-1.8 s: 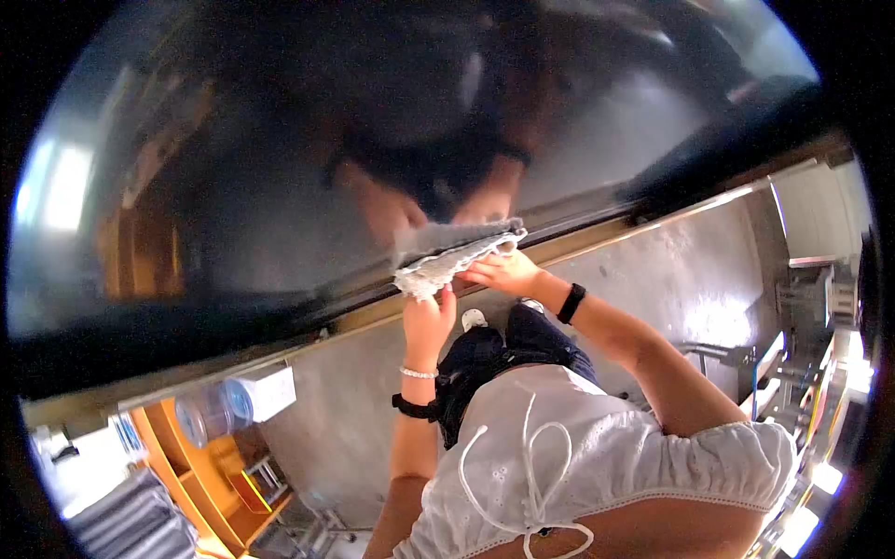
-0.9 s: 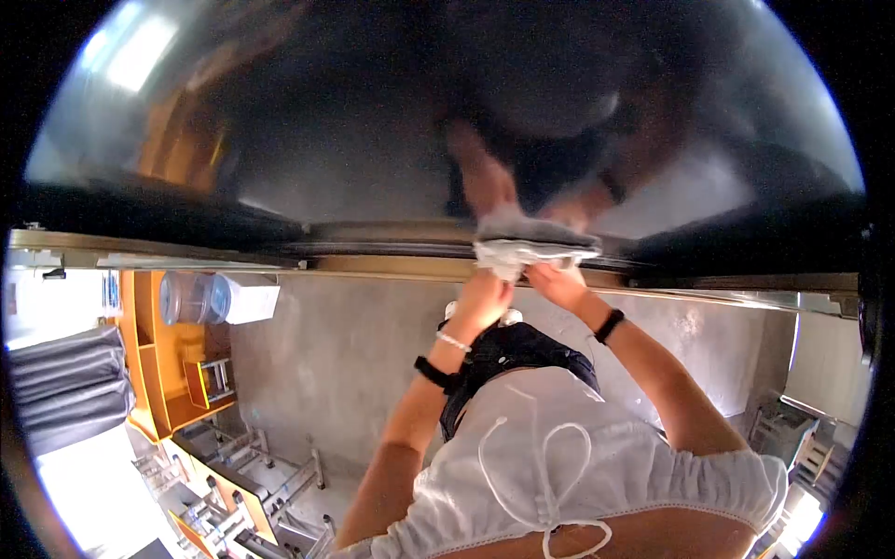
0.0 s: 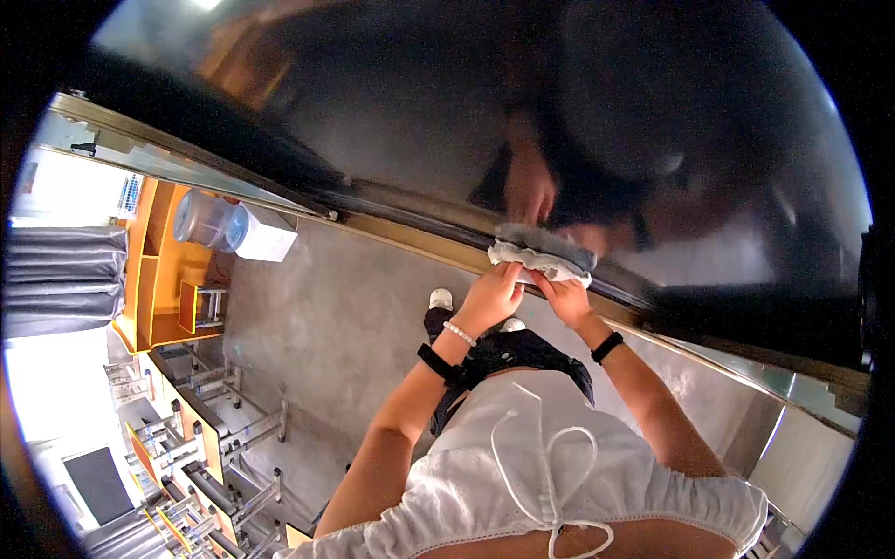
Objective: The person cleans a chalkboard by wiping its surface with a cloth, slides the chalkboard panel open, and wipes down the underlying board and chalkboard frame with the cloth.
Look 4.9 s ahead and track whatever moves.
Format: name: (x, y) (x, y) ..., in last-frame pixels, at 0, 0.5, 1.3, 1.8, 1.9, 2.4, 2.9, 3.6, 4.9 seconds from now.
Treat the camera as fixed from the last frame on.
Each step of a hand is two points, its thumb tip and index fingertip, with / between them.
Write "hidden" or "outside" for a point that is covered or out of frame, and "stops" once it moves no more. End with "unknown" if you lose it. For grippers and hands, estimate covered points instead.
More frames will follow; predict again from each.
white cleaning cloth: (540, 261) (409, 219) (342, 204) (313, 196) (300, 191) (277, 178) (282, 182) (422, 255) (500, 283)
left hand: (521, 287)/(518, 267) (400, 238)/(388, 220) (259, 197)/(259, 183) (230, 203)/(231, 179) (232, 203)/(232, 178) (234, 202)/(228, 178) (271, 246)/(258, 220) (353, 255)/(363, 231) (352, 263)/(363, 251)
right hand: (544, 289)/(533, 272) (422, 249)/(409, 231) (351, 226)/(333, 206) (322, 218)/(305, 199) (308, 214)/(295, 198) (279, 195)/(272, 185) (286, 199)/(284, 193) (422, 279)/(414, 264) (488, 300)/(492, 288)

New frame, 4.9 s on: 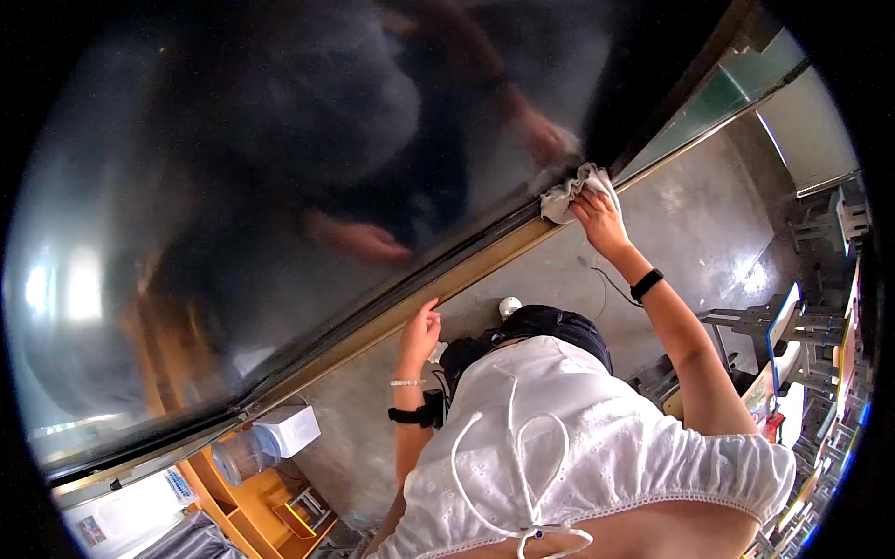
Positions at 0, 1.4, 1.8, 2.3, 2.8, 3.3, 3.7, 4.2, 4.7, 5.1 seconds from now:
white cleaning cloth: (576, 193) (652, 149) (661, 142) (538, 222) (547, 224) (599, 188) (682, 135) (712, 124) (719, 120) (728, 113)
left hand: (438, 319)/(435, 300) (434, 321)/(430, 303) (434, 329)/(430, 312) (472, 293)/(474, 275) (486, 285)/(492, 265) (580, 230)/(586, 194) (670, 160)/(675, 136) (670, 142)/(672, 119) (663, 155)/(666, 144) (663, 161)/(666, 151)
right hand: (582, 215)/(575, 204) (666, 155)/(662, 140) (666, 146)/(662, 137) (550, 241)/(538, 228) (551, 250)/(540, 234) (597, 216)/(592, 205) (680, 161)/(674, 146) (719, 136)/(718, 125) (728, 131)/(727, 118) (733, 125)/(732, 116)

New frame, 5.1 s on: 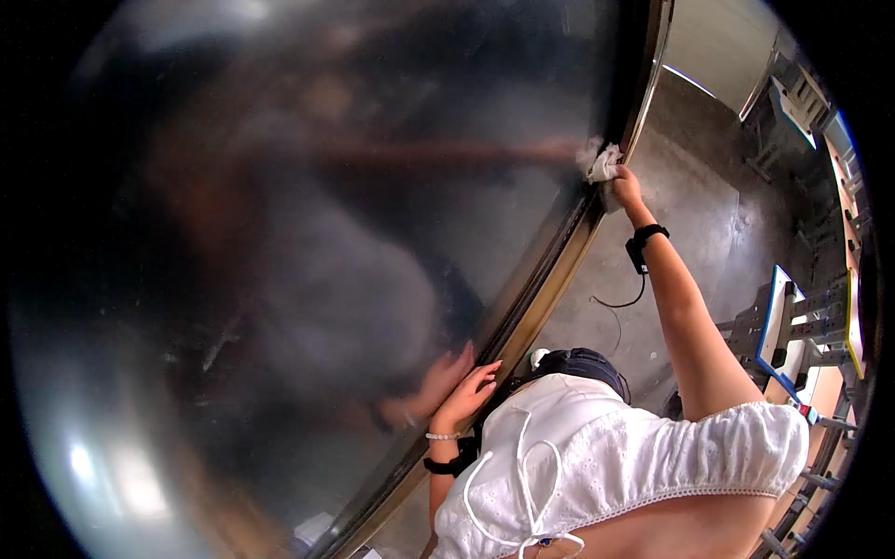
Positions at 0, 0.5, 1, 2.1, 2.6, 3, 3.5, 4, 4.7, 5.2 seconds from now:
white cleaning cloth: (604, 166) (551, 261) (562, 256) (551, 288) (596, 221) (514, 302) (461, 385) (420, 405) (378, 470) (454, 557)
left hand: (494, 387)/(501, 362) (496, 381)/(500, 362) (516, 363)/(518, 348) (521, 334)/(523, 323) (504, 348)/(505, 336) (496, 351)/(498, 352) (480, 422)/(481, 414) (427, 551)/(423, 537) outside outside
right hand: (617, 180)/(612, 164) (564, 277)/(555, 265) (578, 268)/(570, 256) (556, 285)/(548, 288) (594, 218)/(589, 217) (517, 272)/(504, 289) (462, 351)/(447, 364) (464, 377)/(442, 359) (401, 467)/(383, 481) (423, 542)/(426, 539)

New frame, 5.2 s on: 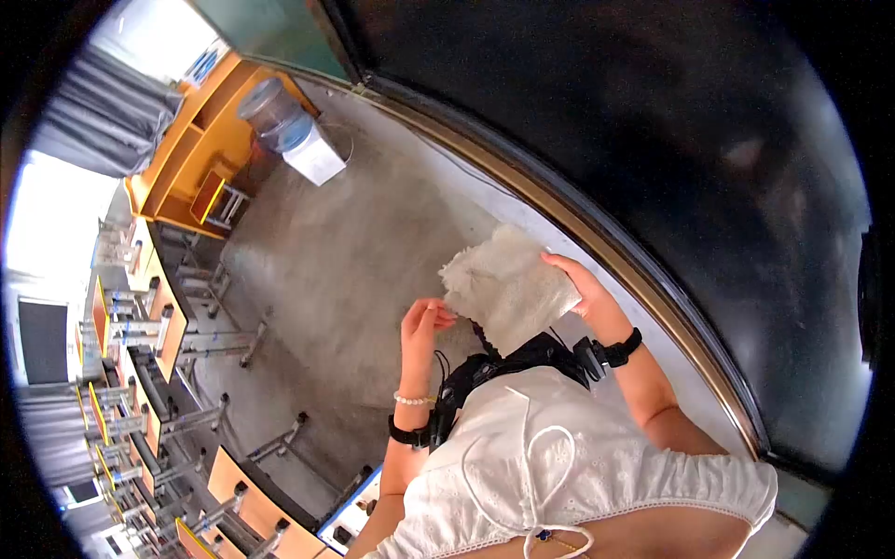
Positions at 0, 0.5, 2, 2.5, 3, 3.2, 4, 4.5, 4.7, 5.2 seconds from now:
white cleaning cloth: (506, 286) (367, 204) outside (322, 4) (327, 33) outside (338, 54) (342, 66) (325, 25) (322, 19)
left hand: (435, 299)/(448, 303) (360, 207)/(350, 186) (261, 19)/(251, 12) (330, 40)/(325, 13) (334, 61)/(325, 33) (305, 13)/outside (335, 78)/(339, 58) (330, 90)/(338, 63) (320, 49)/(318, 22) (320, 41)/(316, 18)
right hand: (546, 255)/(531, 255) (387, 207)/(381, 204) (260, 2)/outside (326, 19)/(316, 3) (329, 49)/(321, 34) (317, 5)/outside (345, 58)/(340, 51) (343, 75)/(342, 70) (329, 33)/(324, 24) (328, 22)/(324, 13)

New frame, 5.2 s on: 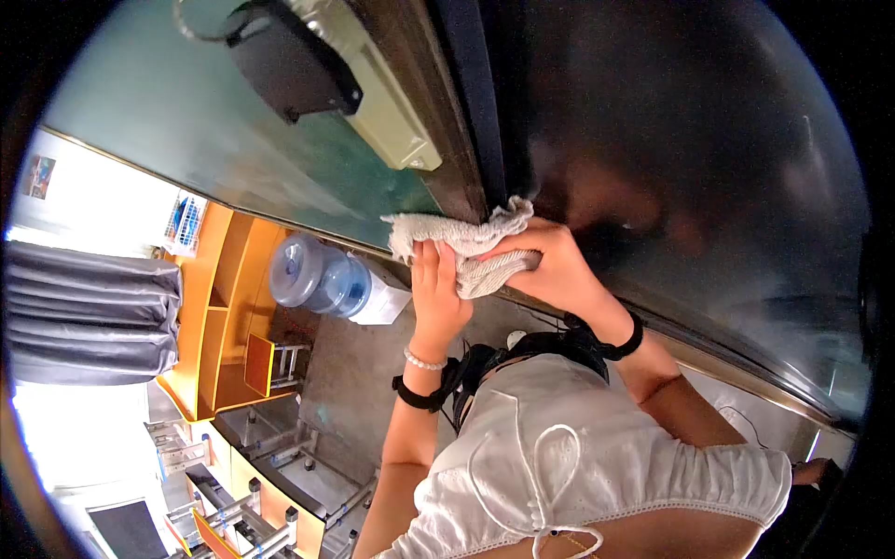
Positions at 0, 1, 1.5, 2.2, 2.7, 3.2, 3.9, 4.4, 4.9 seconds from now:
white cleaning cloth: (466, 246) (498, 312) (490, 314) (443, 182) (458, 221) (373, 161) (383, 219) (414, 190) (406, 246)
left hand: (461, 276)/(445, 239) (491, 342)/(492, 321) (464, 364)/(476, 327) (444, 228)/(419, 195) (472, 260)/(437, 223) (358, 207)/(355, 167) (395, 258)/(374, 221) (422, 246)/(411, 202) (408, 284)/(403, 247)
right hand: (506, 273)/(487, 251) (508, 320)/(500, 307) (531, 381)/(517, 379) (490, 260)/(440, 221) (472, 279)/(428, 257) (371, 240)/(334, 211) (390, 265)/(356, 251) (414, 256)/(394, 232) (426, 288)/(389, 272)

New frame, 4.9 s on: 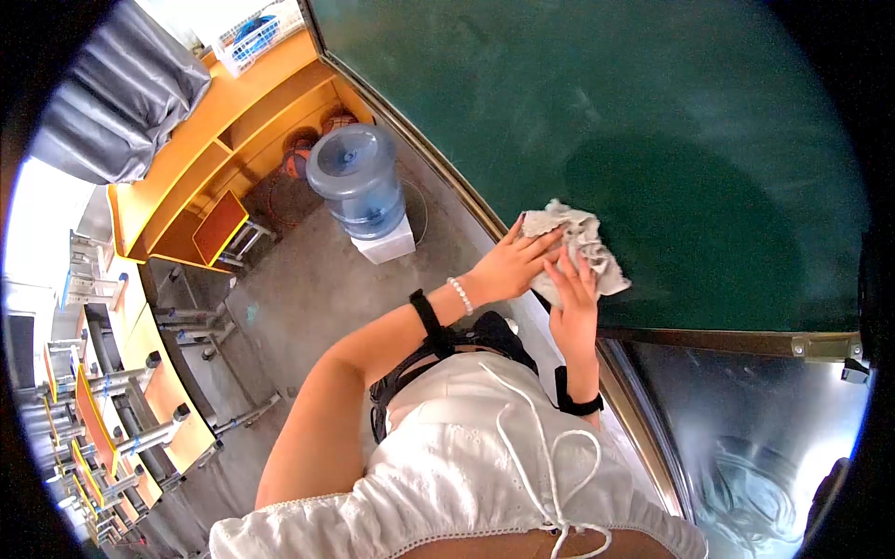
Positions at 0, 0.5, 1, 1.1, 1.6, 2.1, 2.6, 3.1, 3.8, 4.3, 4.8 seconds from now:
white cleaning cloth: (573, 252) (722, 250) (612, 123) (559, 134) (536, 250) (507, 317) (512, 315) (524, 332) (644, 239) (557, 248) (658, 154)
left hand: (531, 278)/(565, 248) (665, 278)/(709, 244) (553, 174)/(581, 110) (519, 185)/(530, 129) (500, 281)/(518, 249) (508, 253)/(516, 240) (447, 296)/(442, 287) (480, 353)/(505, 323) (643, 227)/(638, 213) (544, 231)/(545, 226) (633, 97)/(631, 102)
right hand: (568, 302)/(554, 266) (699, 311)/(732, 289) (598, 196)/(594, 136) (553, 195)/(544, 148) (539, 288)/(531, 252) (545, 321)/(541, 321) (566, 357)/(538, 315) (573, 370)/(550, 336) (660, 293)/(659, 278) (566, 282)/(568, 273) (697, 211)/(686, 190)

